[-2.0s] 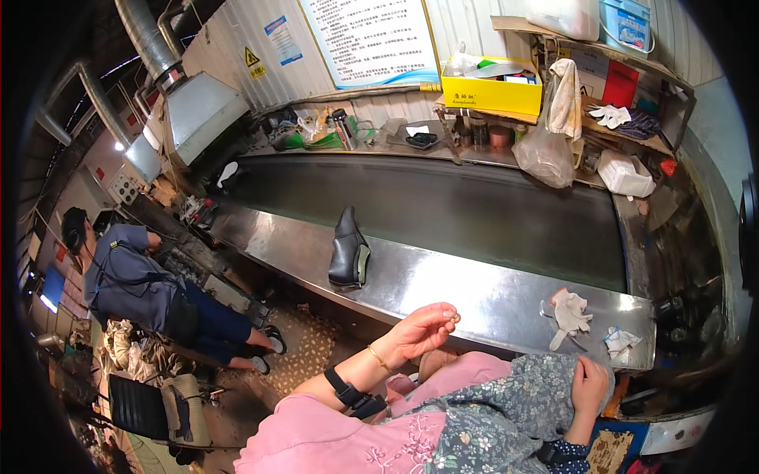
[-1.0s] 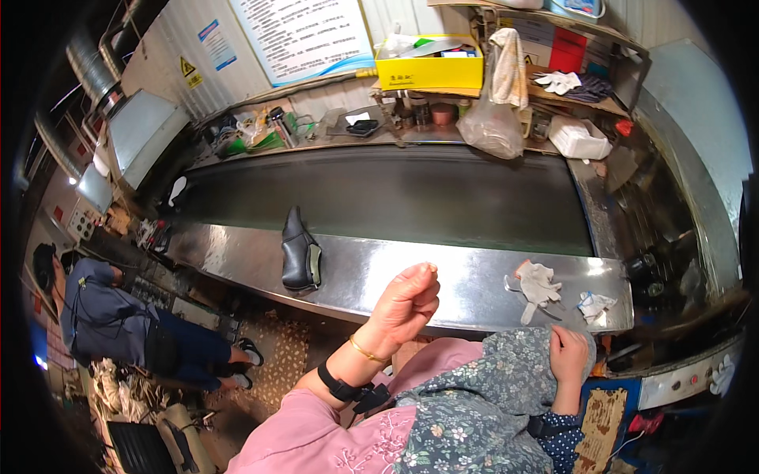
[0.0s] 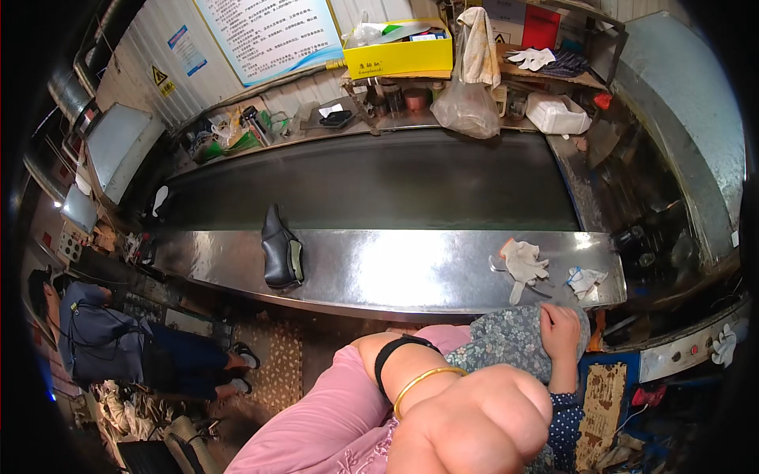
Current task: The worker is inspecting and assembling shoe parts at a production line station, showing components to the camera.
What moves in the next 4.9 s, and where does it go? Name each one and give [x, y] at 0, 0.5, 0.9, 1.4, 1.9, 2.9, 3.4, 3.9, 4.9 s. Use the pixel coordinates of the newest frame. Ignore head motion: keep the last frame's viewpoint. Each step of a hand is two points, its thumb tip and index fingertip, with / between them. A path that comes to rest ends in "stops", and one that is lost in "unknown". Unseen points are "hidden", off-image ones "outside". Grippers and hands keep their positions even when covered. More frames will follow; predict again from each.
left hand: outside [487, 232]/[497, 244] [474, 243]/[484, 235] [466, 251]/[483, 233] [462, 250]/[477, 238] unknown
right hand: [546, 313]/[545, 308] [543, 314]/[544, 309] [544, 315]/[545, 311] [545, 314]/[545, 310] [547, 314]/[546, 310] [546, 314]/[545, 309] [548, 313]/[547, 310] [552, 327]/[552, 321] [533, 306]/[535, 305]

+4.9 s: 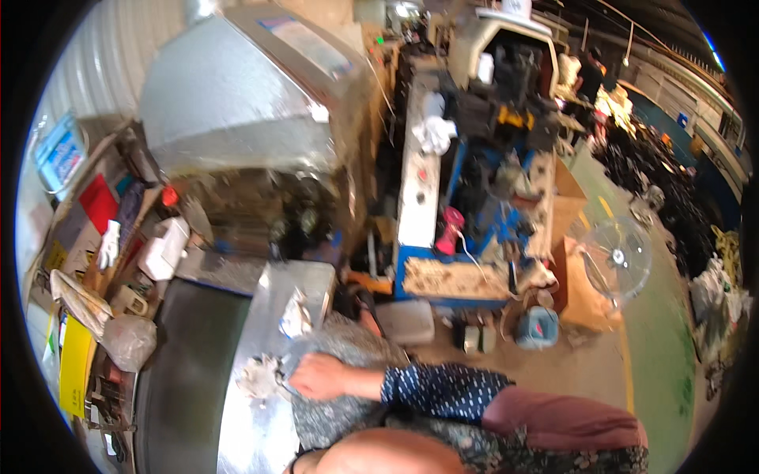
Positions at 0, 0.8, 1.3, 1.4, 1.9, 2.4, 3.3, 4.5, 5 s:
black leather shoe on a last: outside outside outside outside outside outside [260, 463] [377, 383] [381, 382]
left hand: [385, 427]/[434, 415] [409, 410]/[437, 367] outside outside unknown
right hand: [299, 388]/[299, 385] [307, 388]/[311, 383] [309, 377]/[305, 376] [309, 378]/[306, 377] [309, 371]/[305, 369] [307, 374]/[303, 372] [277, 384]/[257, 344] [391, 330]/[378, 346] [382, 349]/[373, 356]

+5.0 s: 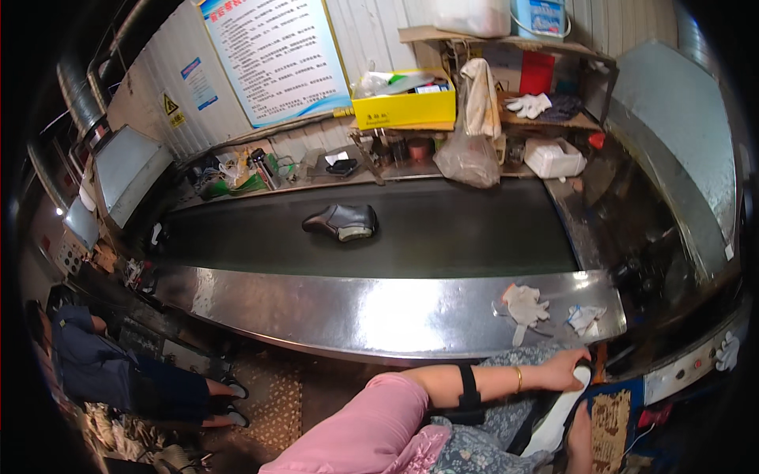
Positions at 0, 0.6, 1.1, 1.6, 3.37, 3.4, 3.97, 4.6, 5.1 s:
black leather shoe on a last: [557, 412] [544, 393] [547, 396] [546, 402] [646, 296] [636, 289] [631, 267] stops
black leather shoe on a last: [342, 222] [342, 222] [342, 222] [342, 222] [342, 222] [342, 222] [393, 212] [472, 236] [625, 469]
left hand: [578, 386]/[588, 361] [567, 359]/[556, 343] [561, 356]/[567, 342] [578, 352]/[581, 352] [436, 323]/[434, 331] [433, 319]/[430, 326] [385, 222]/[370, 229] [417, 272]/[430, 277] [582, 338]/[581, 361]
right hand: [583, 402]/[571, 395] [561, 390]/[574, 381] [552, 408]/[568, 396] [590, 353]/[577, 342] [642, 310]/[653, 311] [633, 293]/[648, 298] [601, 402]/[605, 398] [599, 376]/[597, 371] [537, 403]/[581, 365]

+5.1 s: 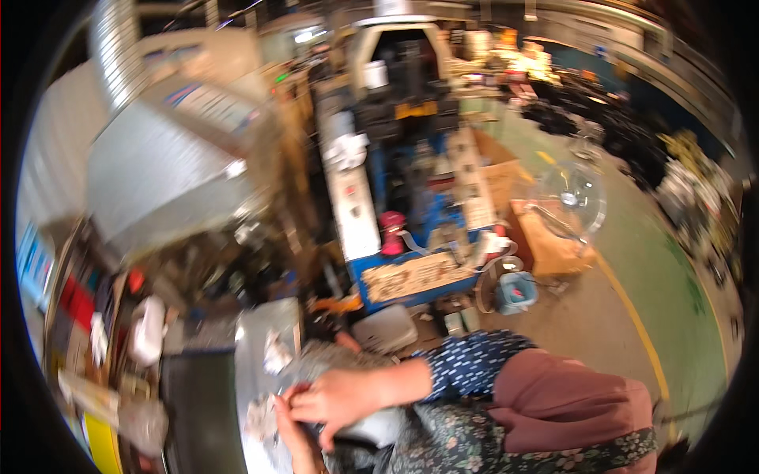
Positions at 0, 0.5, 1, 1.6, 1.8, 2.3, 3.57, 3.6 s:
black leather shoe on a last: [350, 436] [338, 421] [359, 408] [332, 403] [328, 411] [338, 416] [346, 421] [346, 421]
left hand: [270, 397]/[300, 385] [301, 407]/[272, 388] [317, 392]/[298, 382] [277, 403]/[281, 386] [293, 400]/[282, 405] [260, 396]/[279, 377] [300, 393]/[285, 380] [305, 394]/[286, 380]
right hand: [332, 448]/[289, 411] [344, 407]/[345, 402] [334, 394]/[335, 380] [332, 400]/[320, 381] [327, 414]/[318, 381] [344, 415]/[325, 388] [303, 395]/[278, 379] [305, 396]/[278, 379]

